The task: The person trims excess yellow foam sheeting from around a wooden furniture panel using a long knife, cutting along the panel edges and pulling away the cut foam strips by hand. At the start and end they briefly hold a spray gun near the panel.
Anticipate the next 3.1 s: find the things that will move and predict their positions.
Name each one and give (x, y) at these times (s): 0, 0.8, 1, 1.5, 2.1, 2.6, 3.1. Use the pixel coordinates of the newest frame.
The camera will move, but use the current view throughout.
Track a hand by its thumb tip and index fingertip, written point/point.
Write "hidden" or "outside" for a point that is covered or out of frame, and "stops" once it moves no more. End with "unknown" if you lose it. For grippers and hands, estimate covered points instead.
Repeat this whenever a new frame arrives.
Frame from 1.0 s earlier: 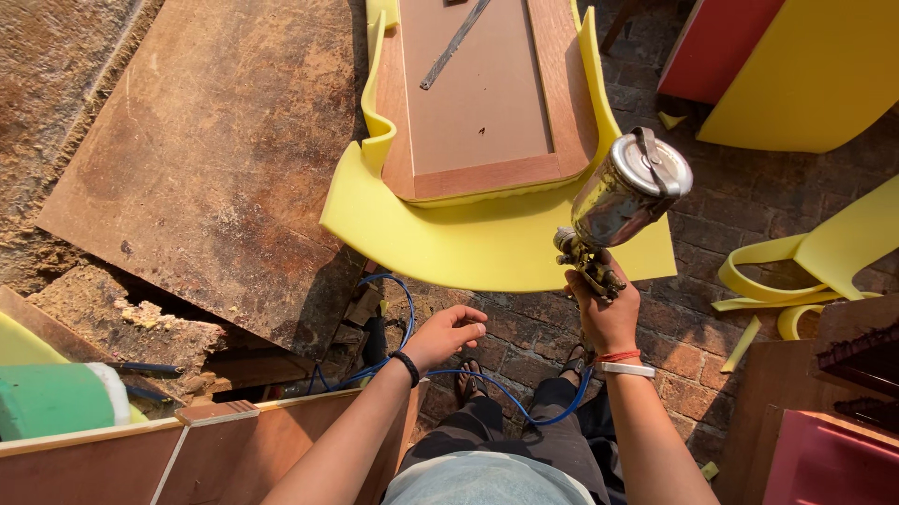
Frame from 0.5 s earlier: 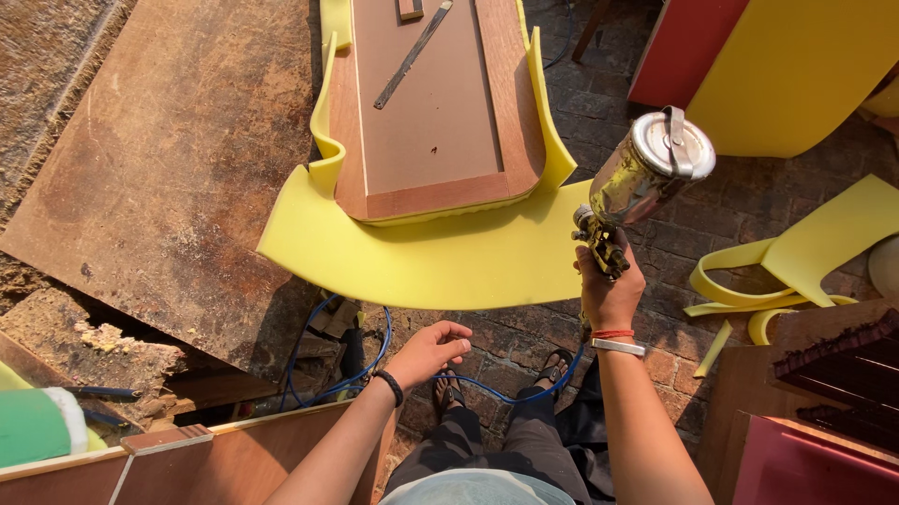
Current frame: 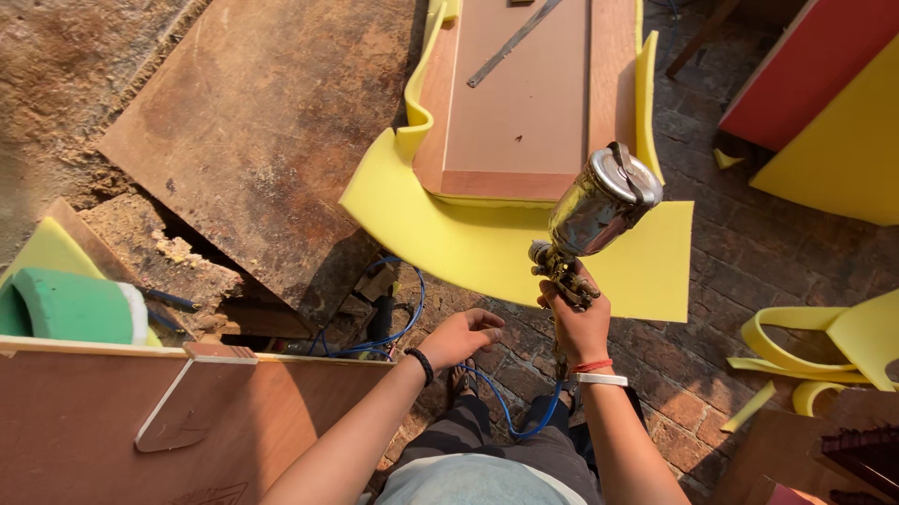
metal spray gun with blue hose: (590, 222) (499, 164) (380, 148) (144, 220) (170, 232) (181, 239) (181, 239)
left hand: (496, 334)/(498, 326) (451, 312)/(455, 299) (438, 296)/(414, 258) (225, 256)/(227, 258) (242, 246)/(219, 261) (305, 214)/(288, 205) (639, 316)/(658, 266)
right hand: (543, 284)/(557, 256) (484, 241)/(495, 208) (394, 237)/(404, 200) (277, 265)/(278, 254) (321, 242)/(319, 234) (667, 223)/(660, 223) (629, 272)/(609, 272)

